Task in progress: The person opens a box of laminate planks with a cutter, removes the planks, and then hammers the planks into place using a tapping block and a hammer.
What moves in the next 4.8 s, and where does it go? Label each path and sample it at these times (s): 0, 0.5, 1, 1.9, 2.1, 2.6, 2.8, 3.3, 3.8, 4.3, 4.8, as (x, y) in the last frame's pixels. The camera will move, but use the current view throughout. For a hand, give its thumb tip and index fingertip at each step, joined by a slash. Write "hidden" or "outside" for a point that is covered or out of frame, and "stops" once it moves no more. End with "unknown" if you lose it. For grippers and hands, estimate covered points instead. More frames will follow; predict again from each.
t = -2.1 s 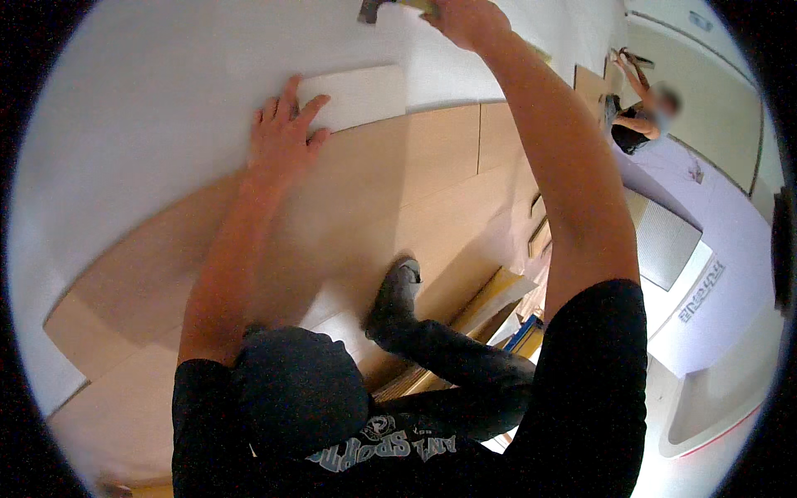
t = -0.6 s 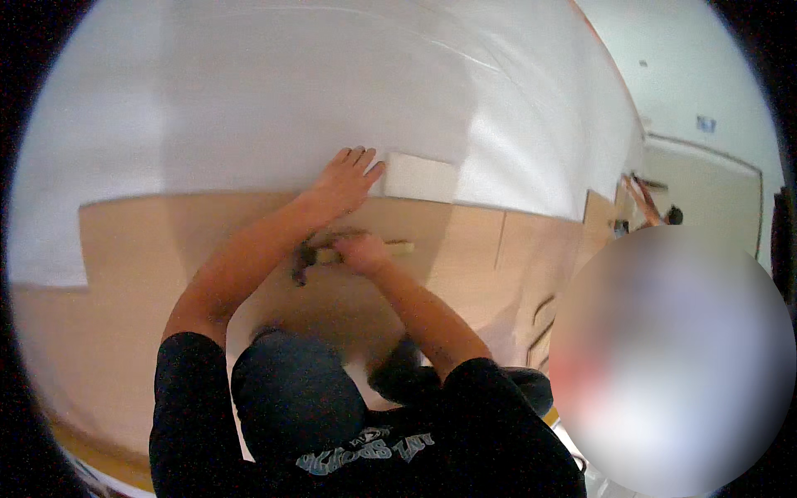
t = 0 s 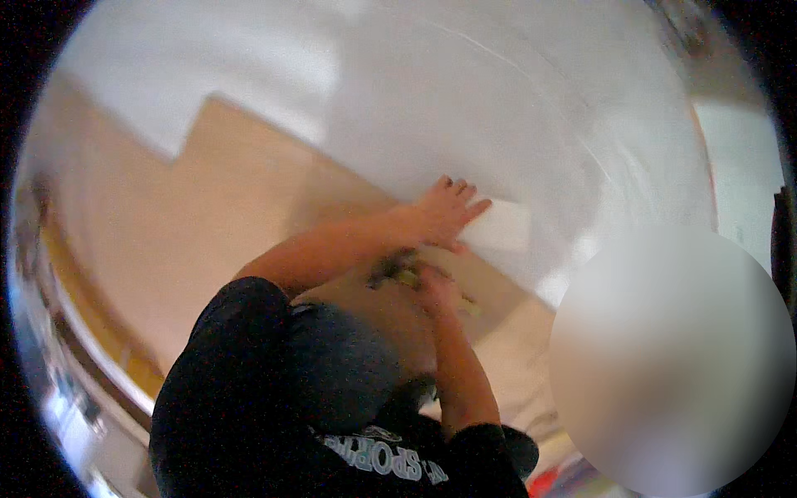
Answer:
claw hammer with yellow handle: (417, 280) (430, 279) (410, 269) (400, 276) (376, 251) (238, 75) (182, 76) (178, 75) (193, 87) (175, 75) (200, 72)
white rectangular tapping block: (496, 225) (209, 157) (228, 116) (216, 135) (200, 139) (205, 123) (200, 133) (200, 141) (202, 144) (204, 141) (205, 135)
left hand: (454, 248)/(475, 202) (223, 191)/(195, 171) (232, 147)/(208, 124) (198, 153)/(186, 147) (190, 162)/(175, 156) (197, 144)/(183, 141) (198, 150)/(185, 146) (201, 157)/(184, 151) (204, 158)/(184, 152) stops
right hand: (404, 286)/(416, 273) (427, 284)/(446, 269) (396, 274)/(421, 270) (387, 273)/(407, 268) (360, 253)/(380, 243) (238, 90)/(240, 76) (184, 79)/(181, 76) (184, 78)/(181, 77) (188, 84)/(188, 88) (180, 71)/(178, 71) (190, 73)/(191, 70)

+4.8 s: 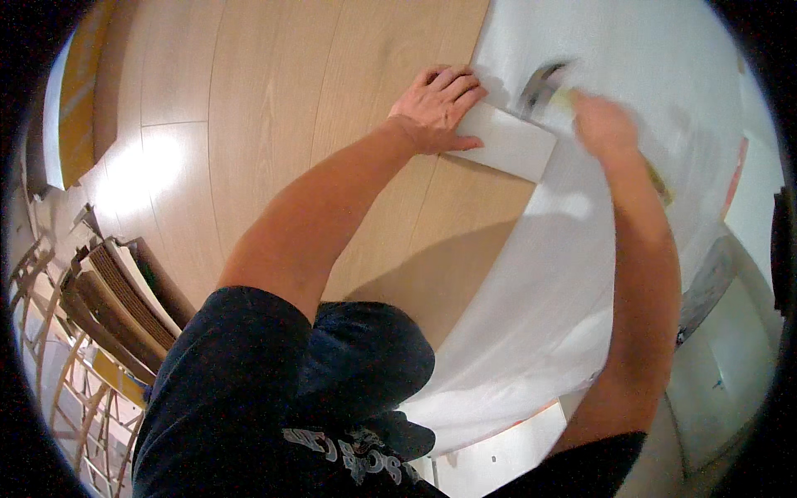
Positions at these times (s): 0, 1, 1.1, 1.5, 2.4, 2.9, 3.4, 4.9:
claw hammer with yellow handle: (585, 115) (571, 106) (568, 113) (447, 292) (377, 337) (544, 173) (581, 62) (272, 381)
white rectangular tapping block: (503, 142) (491, 139) (488, 134) (454, 77) (478, 89) (473, 144) (478, 146) (428, 151)
left hand: (475, 138)/(479, 88) (463, 138)/(470, 87) (461, 132)/(468, 82) (427, 59)/(437, 36) (434, 64)/(442, 49) (453, 136)/(443, 80) (456, 145)/(448, 90) (363, 152)/(365, 135)
right hand: (589, 100)/(588, 89) (568, 94)/(563, 80) (556, 105)/(555, 92) (446, 293)/(448, 294) (374, 328)/(380, 327) (537, 178)/(548, 164) (584, 81)/(586, 69) (278, 376)/(273, 377)

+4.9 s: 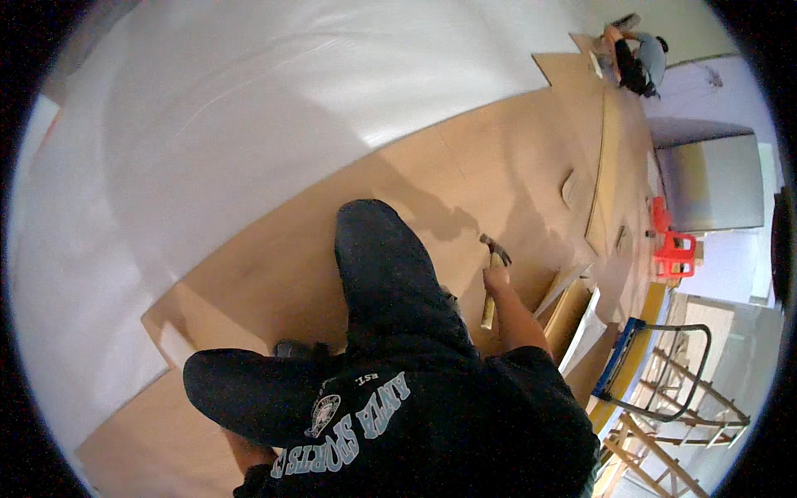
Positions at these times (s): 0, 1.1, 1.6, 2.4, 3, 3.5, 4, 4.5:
claw hammer with yellow handle: (493, 274) (417, 220) (192, 308) (125, 355) (117, 353) (114, 347) (280, 251) (308, 243)
white rectangular tapping block: (177, 346) (165, 363) (155, 356) (157, 346) (157, 346) (153, 339) (154, 346) (191, 349)
left hand: (199, 376)/(201, 374) (184, 362)/(165, 375) (172, 358)/(155, 369) (168, 361)/(159, 369) (170, 363)/(160, 371) (166, 356)/(156, 363) (156, 359)/(149, 363) (190, 378)/(182, 378)
right hand: (482, 271)/(488, 274) (434, 190)/(442, 192) (245, 218)/(249, 210) (124, 348)/(125, 350) (116, 352)/(116, 356) (121, 323)/(115, 321) (279, 256)/(272, 250) (349, 205)/(349, 195)

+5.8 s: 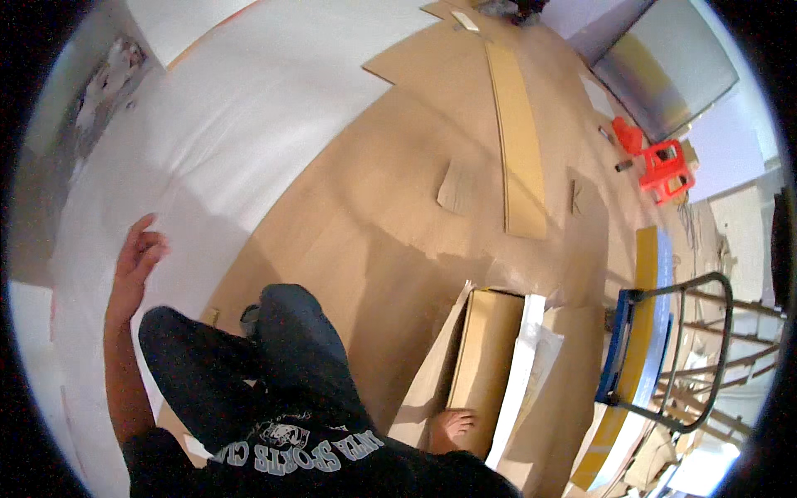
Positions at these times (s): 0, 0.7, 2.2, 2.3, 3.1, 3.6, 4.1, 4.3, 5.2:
light oak laminate plank: (479, 386) (499, 325) (191, 291) (193, 289) (204, 283) (250, 225) (267, 194) (263, 183) (250, 219)
left hand: (147, 253)/(144, 223) (324, 270)/(348, 241) (199, 331)/(211, 330) (203, 330)/(216, 330) (166, 286)/(175, 302) (168, 311)/(168, 320) (178, 287)/(178, 299) (178, 265)/(176, 280) (190, 258)/(192, 272)
right hand: (446, 410)/(467, 408) (527, 369)/(531, 370) (235, 192)/(248, 181) (234, 195)/(246, 184) (249, 173)/(259, 167) (239, 163)/(254, 160) (260, 140)/(274, 136) (266, 130)/(280, 127) (275, 133)/(284, 129)

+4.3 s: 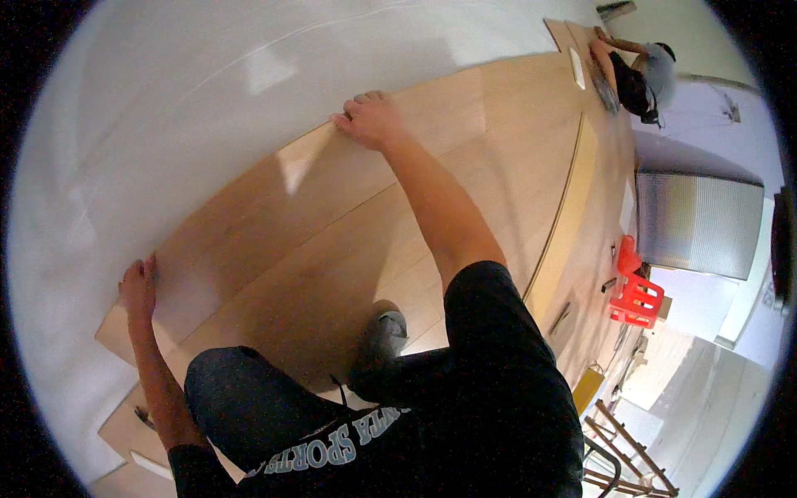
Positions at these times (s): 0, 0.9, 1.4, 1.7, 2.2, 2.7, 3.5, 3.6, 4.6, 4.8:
claw hammer with yellow handle: (146, 416) (146, 416) (146, 416) (146, 416) (151, 425) (148, 423) (314, 305) (310, 307) (318, 299) (314, 296)
white rectangular tapping block: (152, 467) (152, 467) (152, 467) (152, 467) (148, 457) (180, 454) (225, 441) (208, 432) (198, 205) (193, 202)
light oak laminate plank: (296, 193) (259, 220) (227, 282) (227, 269) stops
left hand: (149, 258)/(143, 271) (164, 244)/(163, 254) (170, 280)/(160, 272) (143, 381)/(134, 383) (162, 447)/(160, 457) (200, 441)/(192, 451) (248, 439)/(240, 450) (249, 439)/(240, 449) (183, 204)/(183, 197) (186, 202)/(190, 195)
right hand: (336, 118)/(354, 117) (339, 111)/(351, 107) (341, 151)/(355, 141) (265, 299)/(251, 283) (195, 368)/(182, 373) (198, 383)/(182, 384) (351, 281)/(352, 265) (352, 281)/(353, 266) (355, 291)/(350, 277) (356, 291)/(352, 275)

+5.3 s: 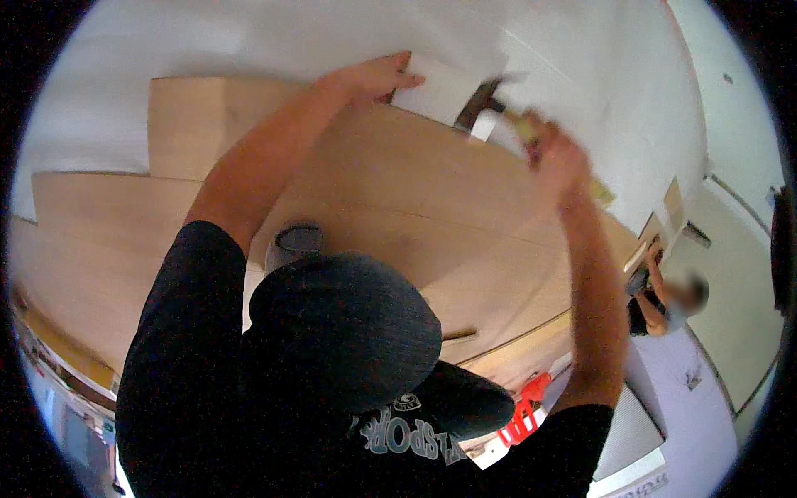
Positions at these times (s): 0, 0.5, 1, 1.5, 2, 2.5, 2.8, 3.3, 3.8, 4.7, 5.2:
claw hammer with yellow handle: (529, 131) (595, 93) (603, 98) (571, 89) (537, 87) (511, 80) (542, 77) (564, 87) (551, 64) (437, 269) (437, 269)
white rectangular tapping block: (442, 95) (438, 104) (448, 106) (445, 102) (445, 101) (381, 91) (441, 92) (480, 108) (476, 97) (428, 180) (426, 194)
left hand: (416, 79)/(409, 67) (418, 79)/(406, 52) (421, 77)/(405, 53) (423, 81)/(413, 52) (422, 88)/(405, 69) (362, 80)/(349, 70) (416, 77)/(401, 67) (466, 92)/(449, 77) (458, 83)/(440, 62) (423, 163)/(428, 136) (432, 125)/(430, 117)
right hand: (520, 142)/(520, 113) (536, 59)/(543, 48) (551, 58)/(558, 47) (534, 76)/(537, 59) (522, 80)/(523, 62) (509, 87)/(512, 65) (536, 82)/(538, 59) (562, 88)/(560, 66) (550, 76)/(549, 54) (509, 208)/(518, 193) (535, 178)/(547, 168)

